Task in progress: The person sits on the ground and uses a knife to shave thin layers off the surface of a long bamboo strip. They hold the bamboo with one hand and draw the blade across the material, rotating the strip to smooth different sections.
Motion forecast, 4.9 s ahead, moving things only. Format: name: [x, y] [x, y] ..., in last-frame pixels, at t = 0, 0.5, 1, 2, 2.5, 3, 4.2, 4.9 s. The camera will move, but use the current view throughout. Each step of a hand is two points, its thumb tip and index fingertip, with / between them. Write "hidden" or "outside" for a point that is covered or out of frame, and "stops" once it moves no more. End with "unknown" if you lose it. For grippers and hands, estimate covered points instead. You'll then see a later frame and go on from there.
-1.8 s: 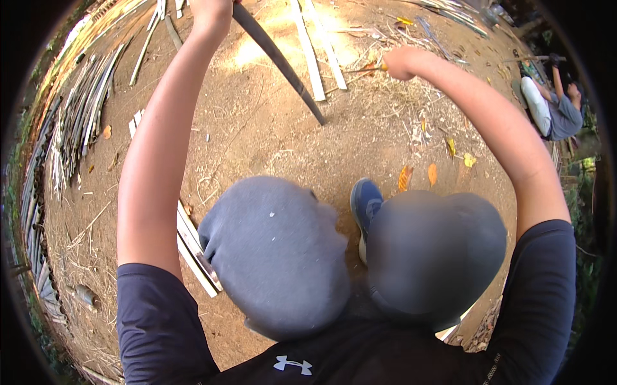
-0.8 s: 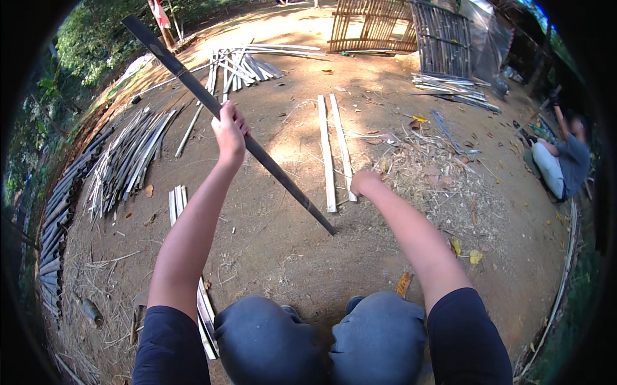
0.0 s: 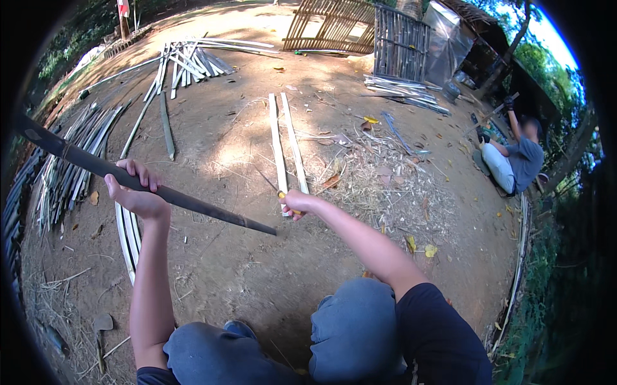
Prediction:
long bamboo strip with dark outer skin: [169, 194] [189, 184] [176, 190] [197, 192] [197, 190] [214, 190] [194, 198] [204, 194]
knife with yellow handle: [276, 190] [267, 198] [262, 199] [265, 208] [270, 208] [268, 215] [266, 219] [263, 218]
left hand: [105, 175]/[132, 172] [136, 153]/[151, 169] [122, 161]/[148, 163] [162, 154]/[167, 178] [157, 142]/[165, 166] [185, 141]/[182, 171] [162, 156]/[158, 186] [172, 149]/[168, 180]
right hand: [280, 201]/[284, 208] [274, 211]/[277, 215] [270, 212]/[271, 213] [271, 233]/[273, 223] [276, 222]/[279, 221] [278, 234]/[277, 224] [275, 239]/[274, 233] [273, 243]/[272, 235]

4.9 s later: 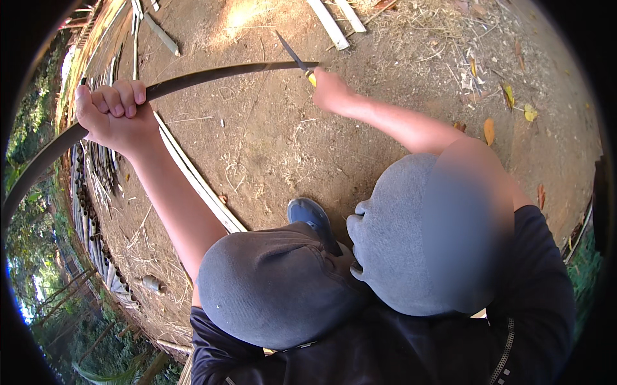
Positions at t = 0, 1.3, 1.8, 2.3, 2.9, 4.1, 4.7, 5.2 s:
long bamboo strip with dark outer skin: [162, 89] [155, 100] [154, 112] [153, 111] [156, 113] [153, 117] [156, 109] [158, 105]
knife with yellow handle: [302, 65] [321, 64] [259, 71] [273, 74] [273, 80] [280, 84] [303, 75] [307, 74]
left hand: [85, 89]/[104, 117] [91, 108]/[103, 125] [86, 127]/[110, 140] [77, 133]/[108, 129] [92, 132]/[109, 136] [92, 141]/[107, 145] [86, 133]/[105, 133] [88, 129]/[106, 130]
right hand: [324, 93]/[323, 83] [336, 86]/[336, 80] [298, 87]/[294, 81] [316, 91]/[310, 84] [309, 102]/[305, 94] [313, 100]/[311, 94] [323, 92]/[324, 88] [329, 91]/[332, 86]

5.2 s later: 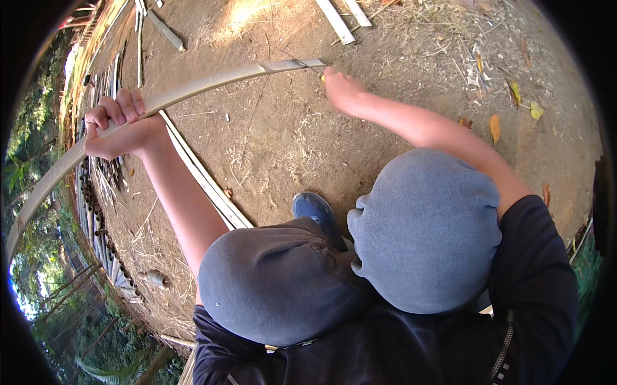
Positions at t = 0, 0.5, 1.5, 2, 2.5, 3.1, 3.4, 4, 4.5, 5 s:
long bamboo strip with dark outer skin: [160, 101] [154, 111] [159, 121] [158, 107] [160, 102] [114, 117] [109, 110] [105, 131] [94, 140] [95, 134]
knife with yellow handle: [310, 68] [302, 75] [291, 77] [306, 72] [330, 70] [306, 52] [279, 50] [210, 63] [192, 75] [186, 84]
left hand: [89, 126]/[108, 126] [90, 136]/[108, 134] [101, 151]/[114, 150] [88, 135]/[107, 133] [93, 128]/[108, 126] [66, 170]/[97, 105] [63, 140]/[81, 91] [32, 195]/[55, 142] [17, 188]/[57, 129] [20, 179]/[55, 131]
right hand: [333, 86]/[336, 81] [327, 102]/[324, 90] [321, 94]/[318, 86] [326, 90]/[329, 86] [352, 90]/[351, 88] [319, 68]/[327, 68] [294, 67]/[303, 70] [236, 78]/[266, 79] [216, 91]/[260, 89] [208, 105]/[241, 94]

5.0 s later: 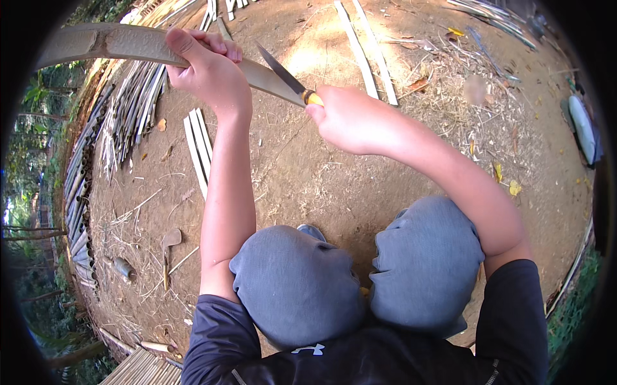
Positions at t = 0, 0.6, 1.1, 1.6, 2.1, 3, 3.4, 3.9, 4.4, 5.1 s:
long bamboo strip with dark outer skin: [249, 71] [242, 71] [238, 73] [243, 73] [232, 78] [228, 93] stops
knife with yellow handle: [299, 89] [303, 92] [302, 92] [318, 94] [304, 97] [318, 108] [312, 108] [321, 109] [310, 107] [313, 105]
left hand: [170, 33]/[205, 42] [162, 42]/[197, 43] [159, 49]/[195, 48] [161, 34]/[196, 37] [154, 42]/[185, 45] [147, 78]/[185, 74] [142, 83]/[178, 78] [144, 79]/[181, 75] [140, 89]/[178, 83] [146, 88]/[181, 81]
right hand: [311, 109]/[326, 115] [312, 120]/[327, 127] [318, 115]/[329, 120] [330, 112]/[342, 117] [318, 114]/[331, 120] [336, 133]/[342, 127] [334, 129]/[337, 126] [340, 127]/[341, 124] [331, 128]/[331, 124] [336, 127]/[334, 121]

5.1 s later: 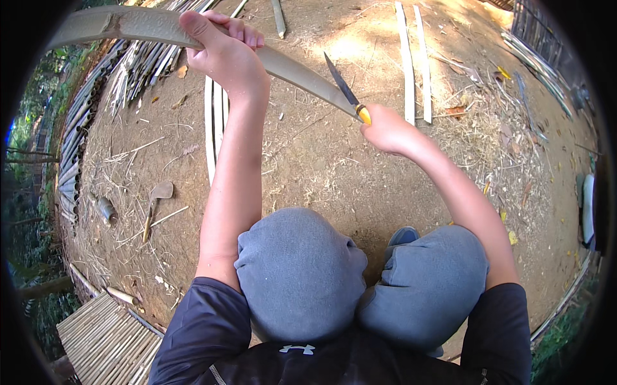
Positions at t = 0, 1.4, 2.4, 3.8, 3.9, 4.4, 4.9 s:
long bamboo strip with dark outer skin: [272, 61] [246, 70] [252, 67] [262, 60] [260, 61] stops
knife with yellow handle: [353, 99] [349, 107] [361, 113] [362, 110] [362, 109] [374, 121] [368, 115]
left hand: [183, 25]/[225, 29] [156, 47]/[198, 46] [153, 44]/[202, 37] [163, 33]/[215, 33] [171, 35]/[217, 35] [181, 34]/[229, 36] [178, 35]/[226, 35]
right hand: [370, 129]/[369, 121] [366, 128]/[366, 129] [379, 133]/[375, 132] [377, 132]/[374, 130] [376, 128]/[374, 128] [384, 143]/[388, 141] [378, 140]/[383, 142]

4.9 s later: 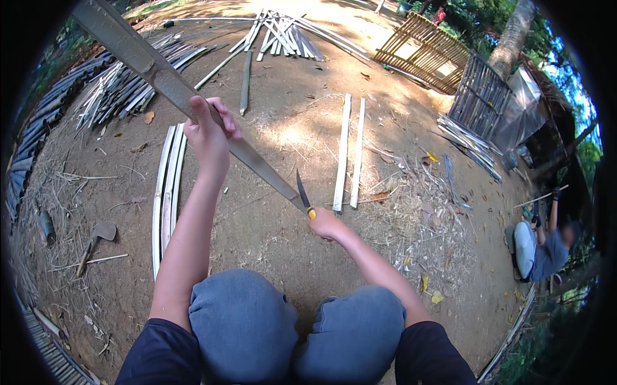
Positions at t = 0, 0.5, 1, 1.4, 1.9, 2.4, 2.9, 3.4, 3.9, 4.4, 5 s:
long bamboo strip with dark outer skin: [241, 149] [246, 148] [238, 149] [229, 150] [240, 150] [242, 149] [250, 155] [245, 155] [247, 155] [241, 156] [229, 154]
knife with yellow handle: [306, 200] [304, 195] [294, 186] [294, 190] [307, 197] [301, 192] [313, 201] [300, 187] [305, 198] [299, 193] [291, 192]
left hand: [194, 100]/[222, 112] [196, 97]/[223, 112] [191, 98]/[221, 112] [185, 101]/[213, 112] [195, 99]/[224, 112] [198, 97]/[229, 115] [211, 94]/[241, 115] [202, 96]/[234, 117] [204, 99]/[235, 119] [198, 102]/[227, 123] [177, 101]/[209, 113]
right hand: [311, 222]/[315, 224] [310, 214]/[311, 209] [301, 209]/[304, 205] [302, 208]/[304, 203] [316, 220]/[317, 216] [308, 216]/[312, 213] [316, 218]/[320, 215] [304, 212]/[307, 207] [308, 221]/[313, 218] [308, 220]/[310, 214] [308, 217]/[305, 211]

